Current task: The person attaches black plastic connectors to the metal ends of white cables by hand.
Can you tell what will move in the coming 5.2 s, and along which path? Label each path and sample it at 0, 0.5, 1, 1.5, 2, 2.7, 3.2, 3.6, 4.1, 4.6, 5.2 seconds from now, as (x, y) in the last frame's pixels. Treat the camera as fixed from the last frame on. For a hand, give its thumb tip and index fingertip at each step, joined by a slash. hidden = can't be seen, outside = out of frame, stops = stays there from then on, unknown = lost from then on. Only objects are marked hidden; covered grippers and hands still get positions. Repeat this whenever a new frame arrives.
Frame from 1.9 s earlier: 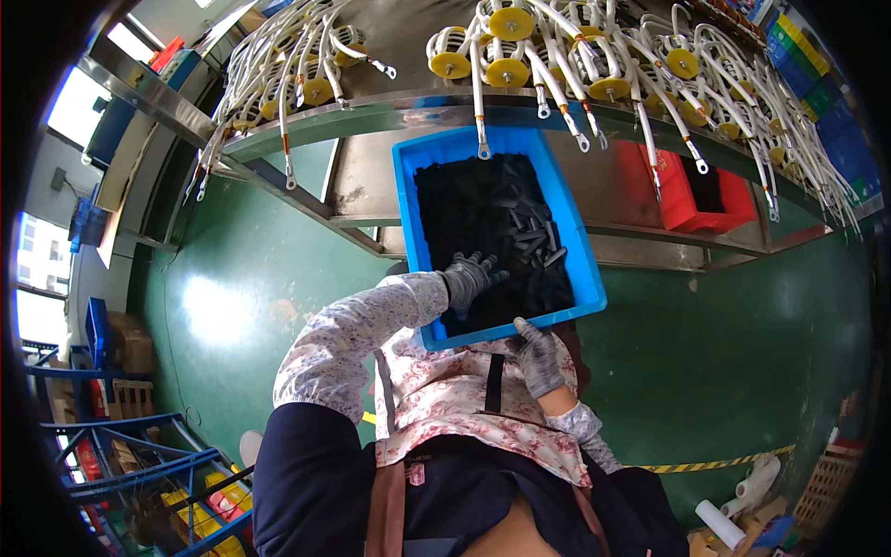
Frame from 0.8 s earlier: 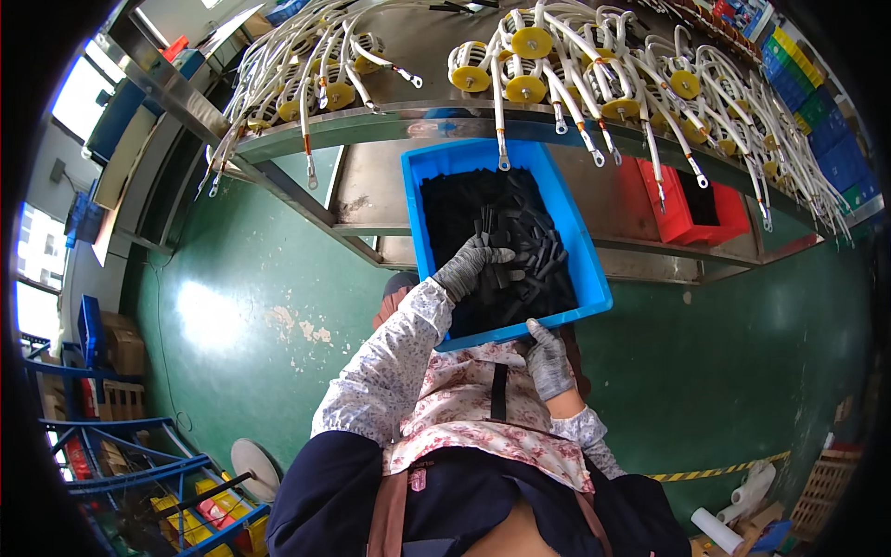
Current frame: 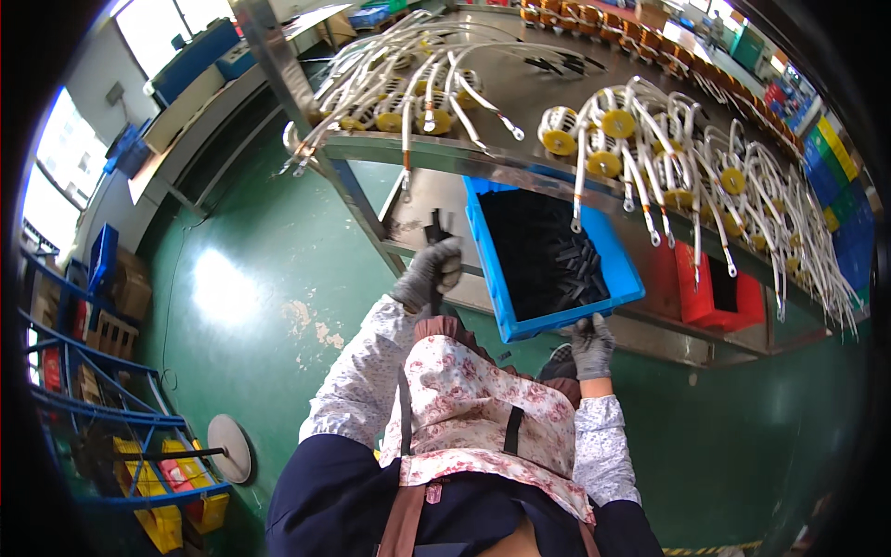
bunch of black sleeves: (436, 255) (318, 198) (322, 188) (325, 194) (315, 214) (315, 218) (336, 276) (410, 301) (394, 295) (306, 229) (317, 186)
left hand: (455, 240)/(449, 255) (316, 177)/(322, 178) (316, 171)/(325, 173) (315, 179)/(318, 185) (313, 196)/(320, 193) (317, 198)/(322, 195) (350, 267)/(357, 268) (442, 307)/(440, 307) (423, 298)/(418, 306) (314, 211)/(335, 210) (328, 168)/(348, 175)
right hand: (597, 315)/(594, 313) (645, 231)/(635, 214) (641, 214)/(644, 217) (644, 219)/(643, 222) (670, 233)/(663, 216) (525, 333)/(540, 309) (533, 310)/(542, 282) (437, 275)/(422, 265) (410, 239)/(393, 245) (342, 142)/(338, 158) (369, 153)/(355, 173)

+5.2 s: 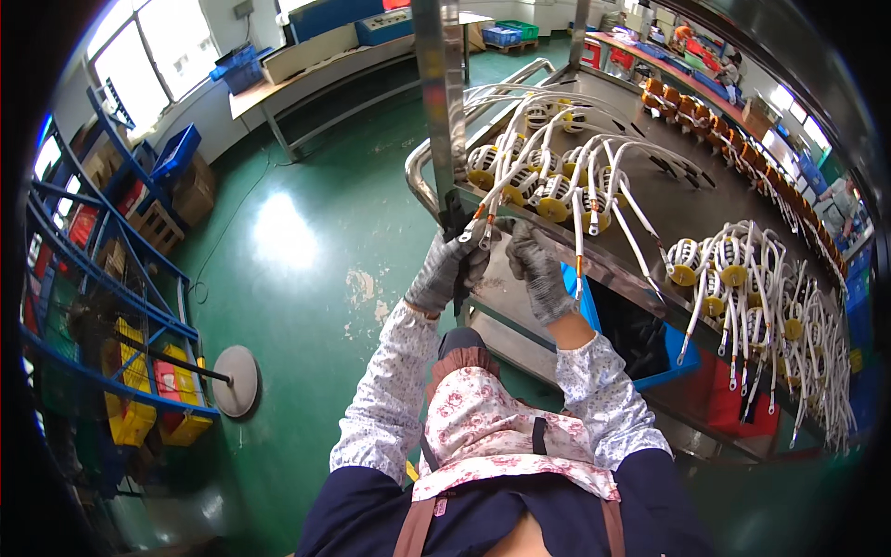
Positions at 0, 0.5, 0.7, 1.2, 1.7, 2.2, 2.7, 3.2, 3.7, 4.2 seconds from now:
bunch of black sleeves: (458, 237) (430, 238) (429, 237) (409, 194) (511, 140) (432, 187) (462, 208) (464, 199) (463, 203) (433, 298)
black sleeve: (504, 224) (480, 232) (476, 236) hidden hidden hidden hidden hidden hidden (506, 200)
white cable with ring terminal: (493, 209) (497, 192) (496, 193) (493, 194) (501, 185) (505, 191) (494, 186) (494, 193) (495, 191) (507, 177)
left hand: (476, 225)/(490, 235) (447, 226)/(472, 227) (445, 226)/(473, 225) (445, 189)/(443, 203) (511, 151)/(501, 146) (464, 189)/(466, 186) (480, 192)/(485, 190) (483, 196)/(487, 186) (480, 200)/(483, 192) (455, 295)/(464, 295)
right hand: (517, 223)/(496, 233) (491, 212)/(476, 212) (488, 216)/(473, 218) (484, 216)/(471, 224) (491, 202)/(475, 211) (493, 232)/(487, 240) (489, 236)/(486, 241) (489, 216)/(495, 225) (508, 209)/(492, 220) (507, 204)/(499, 216)

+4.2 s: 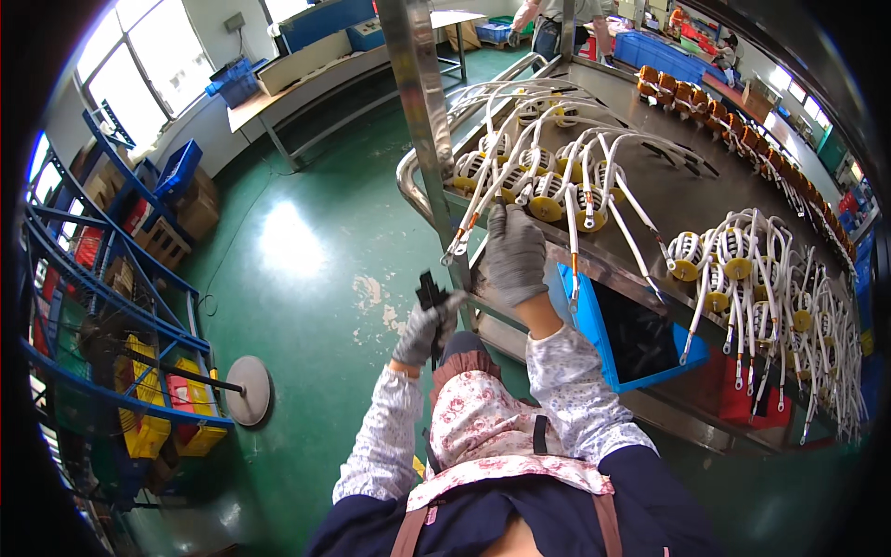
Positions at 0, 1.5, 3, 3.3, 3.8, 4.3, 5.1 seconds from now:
bunch of black sleeves: (432, 304) (450, 376) (504, 431) (506, 435) (496, 442) (503, 441) (505, 450)
left hand: (453, 300)/(462, 299) (471, 373)/(477, 366) (524, 441)/(521, 415) (528, 451)/(518, 415) (494, 418)/(503, 405) (523, 452)/(516, 419) (524, 474)/(524, 428)
right hand: (498, 206)/(492, 219) (507, 197)/(495, 206) (509, 373)/(498, 391) (508, 371)/(500, 387) (501, 389)/(498, 396) (505, 415)/(495, 411) (505, 442)/(491, 421)

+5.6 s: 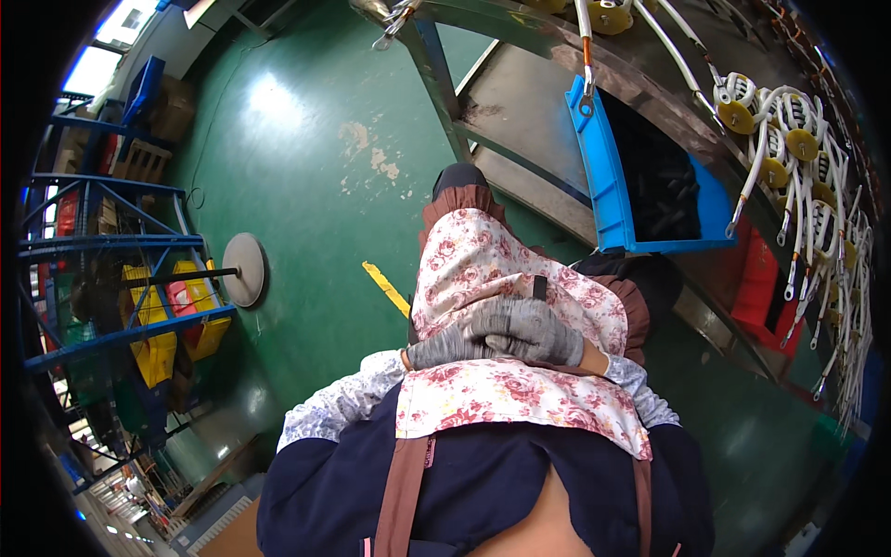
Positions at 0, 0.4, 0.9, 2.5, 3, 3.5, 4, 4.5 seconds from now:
bunch of black sleeves: (496, 263) (496, 228) (480, 170) (453, 21) (453, 18) (452, 17) (442, 59) (499, 79)
black sleeve: hidden hidden (525, 166) (497, 57) (489, 42) (474, 25) (458, 41) (441, 2)
white cable with ring terminal: hidden (439, 9) (439, 9) (485, 10) (485, 6) outside outside outside
left hand: (510, 353)/(518, 312) (522, 255)/(529, 222) (505, 198)/(506, 162) (488, 19)/(481, 31) (488, 18)/(481, 29) (483, 18)/(483, 31) (456, 61)/(464, 60) (521, 85)/(531, 79)
right hand: (489, 348)/(473, 335) (502, 235)/(488, 212) (501, 198)/(513, 185) (494, 69)/(506, 76) (494, 66)/(484, 83) (506, 58)/(478, 67) (497, 59)/(466, 74) (535, 81)/(538, 70)

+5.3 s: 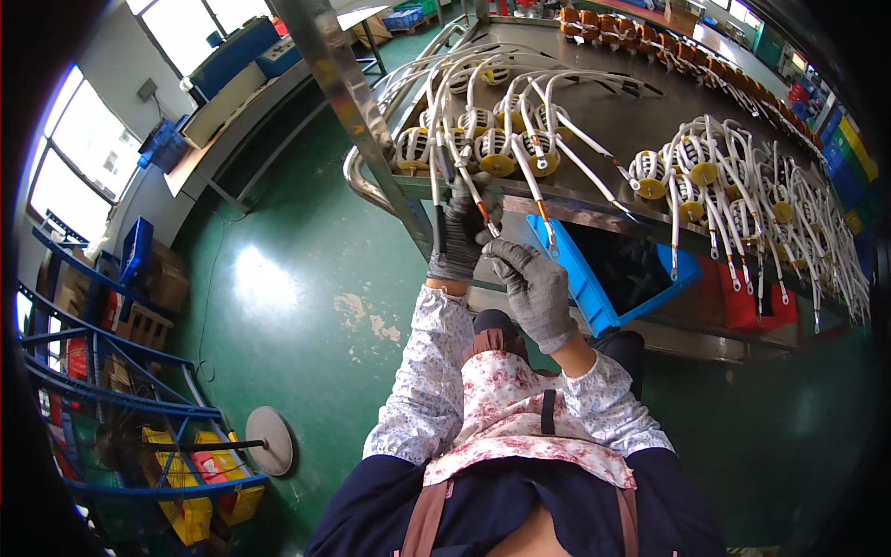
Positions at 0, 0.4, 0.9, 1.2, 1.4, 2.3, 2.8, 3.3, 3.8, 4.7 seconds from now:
bunch of black sleeves: (469, 191) (450, 193) (454, 192) (455, 192) (453, 194) (454, 194) (452, 194) (456, 207) (463, 193) (485, 98)
black sleeve: (493, 251) (529, 267) (508, 258) (495, 235) (508, 264) (493, 216) (485, 221) (463, 213) stops
white cable with orange band and ring terminal: (471, 188) (472, 189) (475, 190) (476, 184) (478, 200) (475, 191) (467, 185) (451, 173) stops
left hand: (457, 181)/(487, 180) (466, 180)/(476, 182) (476, 181)/(481, 188) (480, 184)/(478, 196) (480, 186)/(478, 201) (480, 186)/(476, 204) (477, 187)/(479, 197) (464, 196)/(477, 195) (479, 183)/(490, 177) (494, 118)/(491, 108)
right hand: (496, 260)/(490, 244) (523, 275)/(525, 260) (502, 259)/(508, 234) (488, 226)/(498, 196) (503, 256)/(509, 236) (502, 208)/(486, 232) (509, 208)/(485, 226) (500, 211)/(498, 194) (501, 204)/(502, 218) (456, 179)/(473, 191)

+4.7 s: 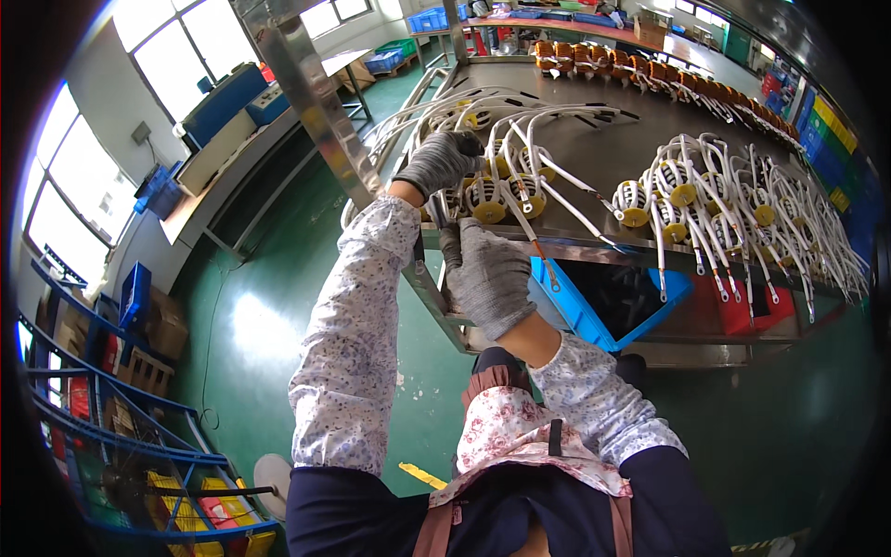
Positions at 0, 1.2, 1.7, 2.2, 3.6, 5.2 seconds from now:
bunch of black sleeves: (471, 145) (491, 159) (458, 134) (471, 324) (509, 407) (510, 405)
black sleeve: hidden (483, 216) (485, 220) (461, 198) stops
white cable with ring terminal: (459, 192) (482, 199) (477, 190) (458, 173) stops
white cable with metal terminal: (568, 177) (568, 177) (568, 177) (568, 177) (532, 153) (545, 136)
left hand: (480, 164)/(477, 154) (486, 171)/(487, 166) (479, 147)/(482, 135) (504, 345)/(497, 311) (524, 416)/(524, 410) (524, 412)/(529, 407)
right hand: (449, 229)/(466, 239) (501, 203)/(488, 220) (492, 210)/(479, 225) (506, 330)/(503, 293) (543, 169)/(557, 175) (544, 148)/(538, 160)

